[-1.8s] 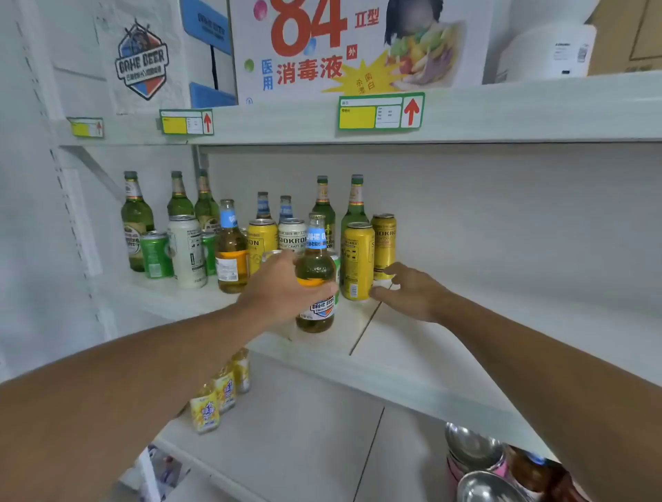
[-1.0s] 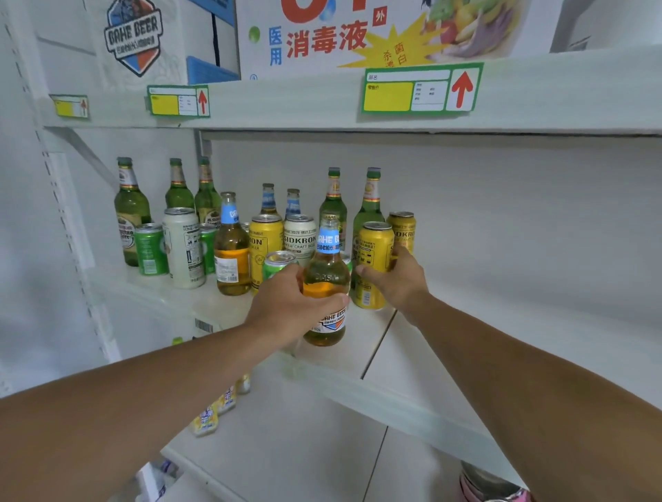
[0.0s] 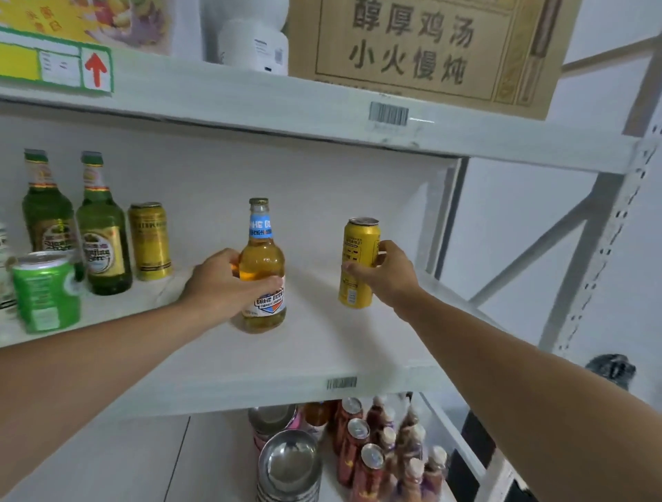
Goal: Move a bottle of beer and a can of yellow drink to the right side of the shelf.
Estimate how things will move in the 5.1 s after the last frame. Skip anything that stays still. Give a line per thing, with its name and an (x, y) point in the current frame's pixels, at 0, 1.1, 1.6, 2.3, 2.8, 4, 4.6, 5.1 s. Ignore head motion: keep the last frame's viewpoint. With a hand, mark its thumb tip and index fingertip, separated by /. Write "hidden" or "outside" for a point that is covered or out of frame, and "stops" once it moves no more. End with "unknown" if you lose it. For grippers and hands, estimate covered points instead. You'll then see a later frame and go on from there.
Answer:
amber beer bottle with blue neck label: (262, 274) (351, 244) stops
tall yellow can: (359, 263) (410, 250) stops
left hand: (280, 282)/(256, 271) (365, 249)/(345, 240) (365, 250)/(348, 242) (368, 253)/(348, 248) (353, 259)/(329, 244) (384, 299)/(344, 272) (223, 367)/(191, 320) outside
right hand: (345, 263)/(367, 251) (401, 248)/(416, 241) (404, 249)/(419, 242) (404, 255)/(421, 250) (411, 261)/(427, 254) (430, 296)/(428, 278) (325, 344)/(338, 312) (183, 367)/(215, 319)

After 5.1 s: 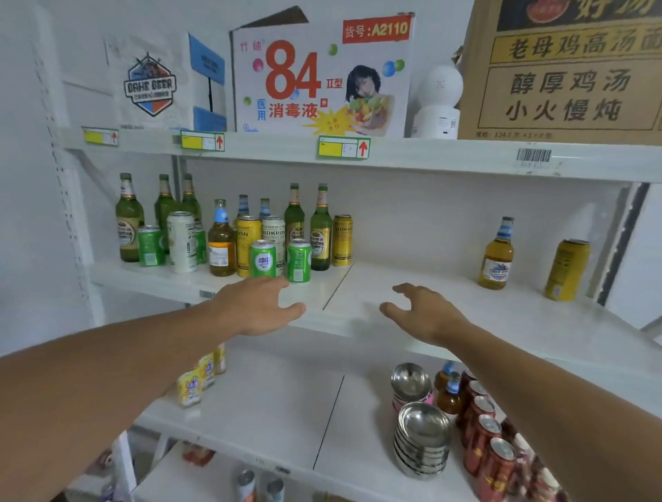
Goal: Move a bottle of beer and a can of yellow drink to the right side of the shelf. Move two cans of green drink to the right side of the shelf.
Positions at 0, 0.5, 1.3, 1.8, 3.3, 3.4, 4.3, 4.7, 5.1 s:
short green can: (263, 260) (263, 260) (263, 260) (264, 262) (372, 267) (385, 267) (401, 252) (410, 257) (439, 269)
short green can: (299, 261) (299, 261) (299, 261) (300, 261) (447, 281) (460, 279) (441, 263) (438, 262) (436, 255)
left hand: (309, 302)/(289, 277) (287, 297)/(264, 274) (247, 268)/(235, 268) (276, 265)/(256, 258) (386, 271)/(370, 260) (399, 271)/(382, 260) (414, 255)/(398, 247) (423, 260)/(406, 252) (451, 273)/(436, 265)
right hand: (382, 302)/(394, 284) (346, 295)/(355, 278) (287, 272)/(310, 260) (282, 261)/(308, 250) (428, 276)/(453, 268) (441, 275)/(464, 266) (434, 257)/(450, 252) (434, 256)/(452, 249) (459, 270)/(465, 264)

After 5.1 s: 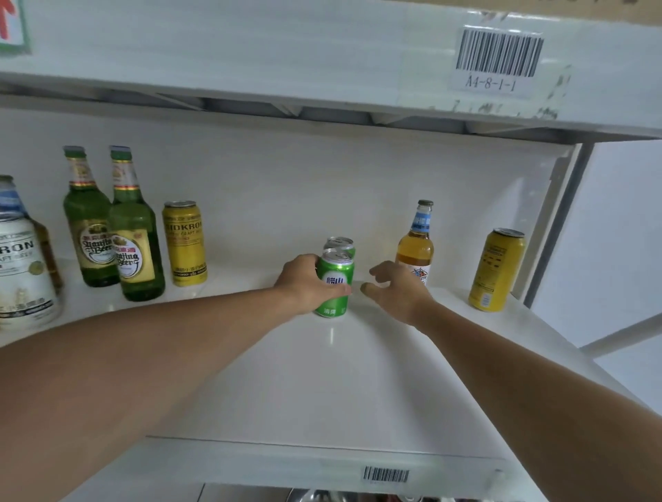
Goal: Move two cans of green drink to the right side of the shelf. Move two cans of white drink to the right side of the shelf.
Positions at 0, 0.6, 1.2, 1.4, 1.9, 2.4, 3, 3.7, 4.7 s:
tall white can: (21, 273) (21, 273) (21, 273) (21, 273) (21, 273) (21, 273) (21, 273) outside (107, 403)
left hand: (350, 292)/(330, 276) (350, 304)/(314, 279) (252, 330)/(234, 294) (169, 371)/(159, 324) outside outside outside outside outside
right hand: (362, 283)/(372, 271) (369, 295)/(375, 280) (350, 314)/(366, 291) (300, 341)/(327, 311) (39, 400)/(104, 350) outside outside outside/(30, 254) (163, 357)/(225, 308)

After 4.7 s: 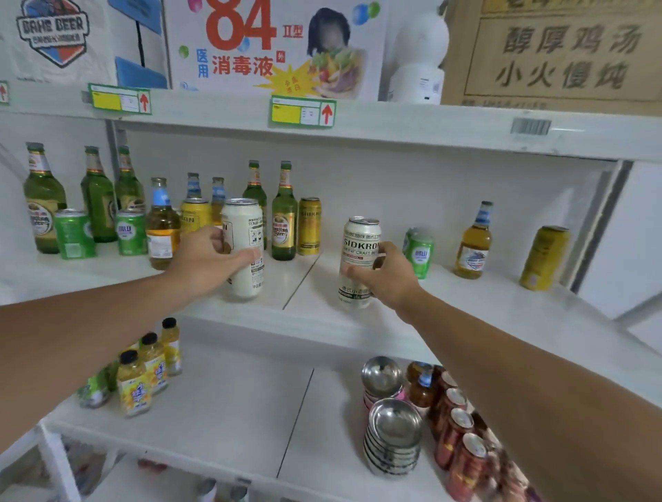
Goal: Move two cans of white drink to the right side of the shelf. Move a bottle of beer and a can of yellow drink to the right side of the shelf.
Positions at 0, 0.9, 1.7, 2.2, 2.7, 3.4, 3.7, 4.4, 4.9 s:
tall white can: (244, 248) (313, 236) (336, 232) (349, 236) (371, 239) stops
tall white can: (360, 261) (385, 246) (376, 233) (376, 221) stops
left hand: (258, 250)/(236, 236) (324, 241)/(309, 231) (343, 235)/(331, 226) (355, 242)/(342, 233) (379, 244)/(364, 239) (362, 248)/(347, 235) (338, 260)/(330, 245) (286, 299)/(276, 280) (172, 289)/(172, 270)
right hand: (343, 269)/(366, 252) (368, 251)/(386, 241) (363, 234)/(380, 229) (375, 244)/(390, 234) (393, 265)/(392, 264) (379, 264)/(386, 255) (363, 264)/(373, 254) (337, 285)/(340, 272) (238, 277)/(250, 263)

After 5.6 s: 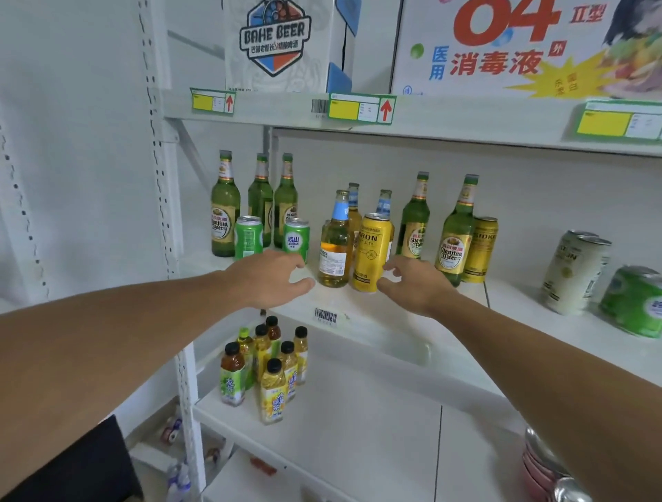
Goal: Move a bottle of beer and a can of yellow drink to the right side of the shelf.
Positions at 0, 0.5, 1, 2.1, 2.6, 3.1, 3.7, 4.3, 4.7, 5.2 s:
amber beer bottle with blue neck label: (335, 246) (335, 246) (336, 247) (390, 255) (479, 287) outside outside outside outside outside
tall yellow can: (371, 253) (371, 253) (372, 253) (442, 269) (601, 327) outside outside outside outside outside
left hand: (314, 280)/(301, 265) (332, 263)/(316, 248) (346, 254)/(325, 231) (410, 267)/(393, 249) (505, 303)/(480, 280) outside outside outside outside outside
right hand: (377, 279)/(385, 266) (376, 266)/(395, 245) (360, 251)/(381, 237) (430, 269)/(454, 251) (579, 323)/(620, 310) outside outside outside outside outside

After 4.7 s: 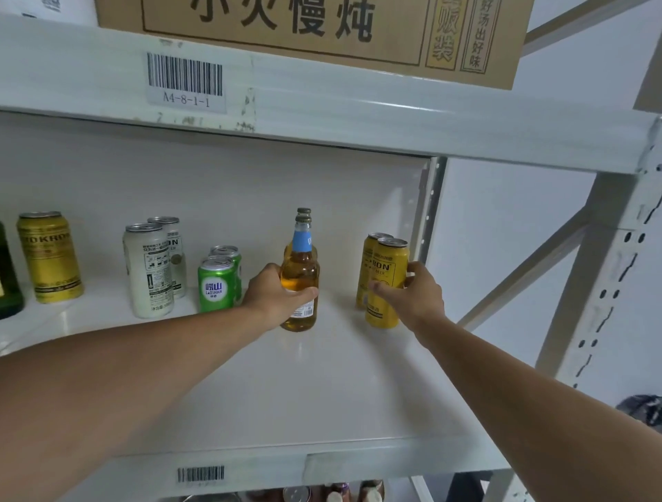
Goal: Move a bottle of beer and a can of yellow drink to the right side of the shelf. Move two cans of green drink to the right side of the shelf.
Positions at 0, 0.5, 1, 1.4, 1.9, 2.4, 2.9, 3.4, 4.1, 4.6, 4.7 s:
left hand: (318, 292)/(295, 283) (317, 286)/(296, 279) (318, 289)/(298, 281) (320, 290)/(287, 271) (297, 308)/(284, 303) (284, 350)/(262, 323) (95, 436)/(71, 395) unknown
right hand: (372, 281)/(398, 268) (370, 281)/(395, 270) (372, 283)/(396, 270) (371, 286)/(399, 270) (378, 305)/(399, 297) (353, 342)/(363, 323) (232, 391)/(247, 360) outside outside outside outside

